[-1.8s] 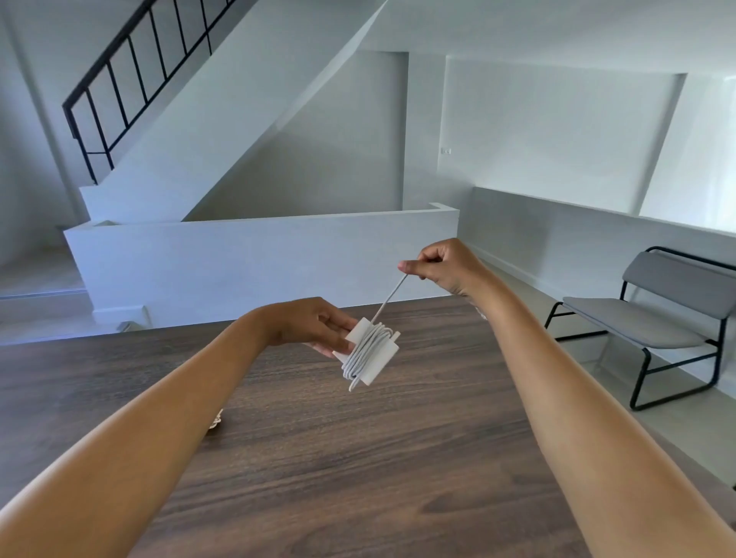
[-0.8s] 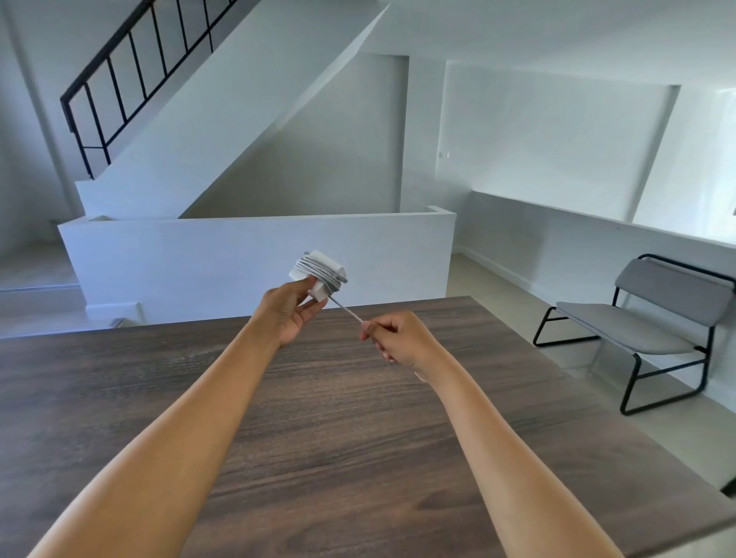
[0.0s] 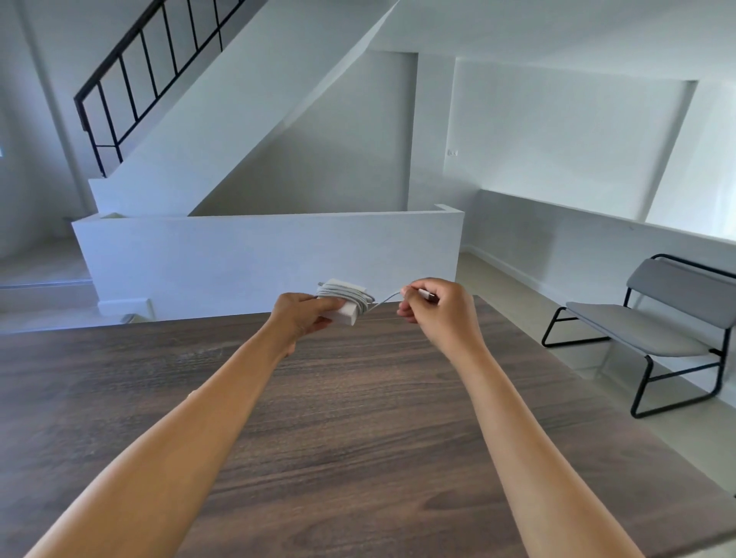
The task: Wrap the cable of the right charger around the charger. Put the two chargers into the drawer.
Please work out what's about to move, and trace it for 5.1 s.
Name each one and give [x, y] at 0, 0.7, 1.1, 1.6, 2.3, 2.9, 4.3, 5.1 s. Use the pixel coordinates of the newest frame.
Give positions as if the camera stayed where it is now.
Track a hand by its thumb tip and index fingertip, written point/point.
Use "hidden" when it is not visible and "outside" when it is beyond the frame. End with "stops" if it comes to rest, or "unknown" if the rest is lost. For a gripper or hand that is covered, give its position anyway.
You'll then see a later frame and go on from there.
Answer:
white rectangular charger with cable: [344, 300] [352, 296] [349, 296] [357, 298] [362, 307] [356, 324] [334, 407] [334, 407]
left hand: [342, 300]/[333, 303] [350, 303]/[334, 299] [345, 305]/[334, 297] [352, 307]/[339, 296] [356, 315]/[342, 297] [349, 328]/[339, 321] [212, 383]/[199, 392] outside
right hand: [405, 288]/[400, 294] [405, 296]/[396, 295] [382, 312]/[378, 313] [386, 308]/[378, 306] [389, 302]/[382, 306] [436, 307]/[432, 309] [320, 335]/[320, 344] [8, 517]/[23, 509]

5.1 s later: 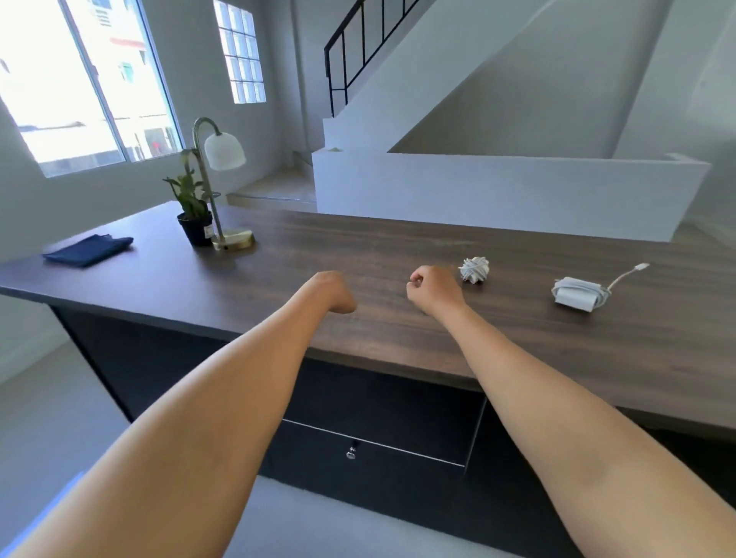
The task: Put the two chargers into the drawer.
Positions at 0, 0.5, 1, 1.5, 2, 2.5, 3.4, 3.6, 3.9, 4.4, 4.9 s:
black drawer with white interior: [354, 472] [354, 472] [354, 472] [354, 472] [346, 475] [343, 475] [351, 478] [350, 483] [343, 501] [337, 529] [422, 489]
left hand: [343, 300]/[333, 295] [329, 420]/[322, 402] [316, 495]/[313, 492] [305, 456]/[302, 424] [324, 417]/[323, 396] [324, 416]/[323, 394] [320, 461]/[321, 438] [318, 466]/[318, 442] [308, 492]/[308, 465] [291, 540]/[296, 516] [294, 507]/[289, 501]
right hand: [415, 282]/[412, 285] [384, 394]/[393, 407] [393, 489]/[398, 493] [360, 466]/[359, 476] [351, 452]/[345, 451] [342, 455]/[343, 458] [348, 464]/[365, 443] [347, 470]/[364, 450] [339, 498]/[357, 476] [326, 549]/[339, 554] [332, 510]/[343, 515]

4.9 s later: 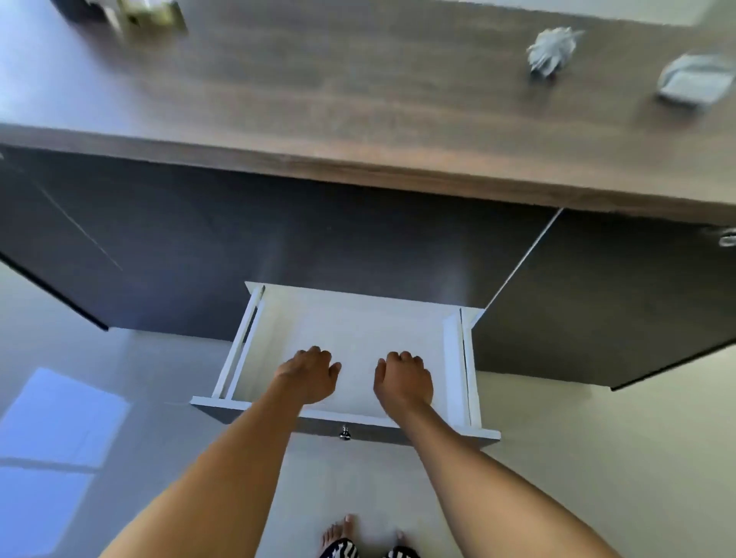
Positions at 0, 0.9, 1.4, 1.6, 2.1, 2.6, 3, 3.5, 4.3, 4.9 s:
white rectangular charger with cable: [695, 79] [695, 79] [695, 79] [695, 79] [703, 73] [699, 90] [608, 225] [494, 346] [417, 366] [417, 361]
small white charger bundled in cable: [552, 51] [552, 51] [552, 51] [552, 51] [564, 48] [536, 54] [451, 179] [405, 309] [366, 360] [375, 353]
left hand: [337, 361]/[324, 356] [535, 87]/[500, 101] [599, 19]/outside [599, 38]/outside [578, 52]/[555, 42] [549, 70]/[516, 72] [479, 196]/[444, 183] [417, 330]/[390, 318] [369, 368]/[359, 364] [379, 359]/[371, 355]
right hand: [384, 358]/[391, 360] [669, 82]/[651, 133] [726, 82]/outside [704, 89]/[735, 10] [693, 94]/[699, 73] [682, 126]/[685, 93] [594, 261]/[597, 216] [494, 367]/[493, 333] [422, 377]/[420, 354] [412, 368]/[419, 337]

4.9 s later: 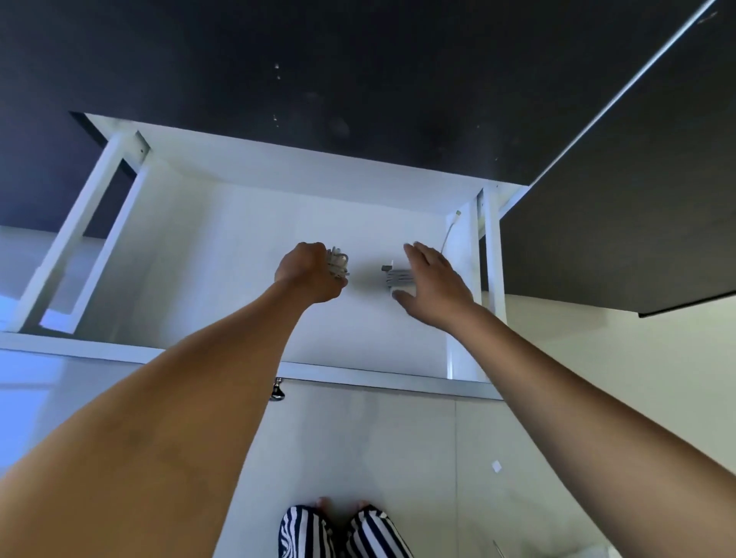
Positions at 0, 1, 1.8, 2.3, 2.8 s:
white rectangular charger with cable: [404, 278] [422, 275] [422, 275] [422, 275] hidden
black drawer with white interior: [265, 270] [265, 270] [279, 269] [295, 199] [313, 191]
left hand: [342, 274]/[328, 268] [333, 283]/[301, 266] [182, 324]/[226, 304] [211, 196]/[252, 185] [248, 133]/[279, 137]
right hand: [395, 289]/[409, 241] [400, 338]/[404, 331] [480, 342]/[445, 308] [482, 248]/[453, 229] [475, 183]/[447, 188]

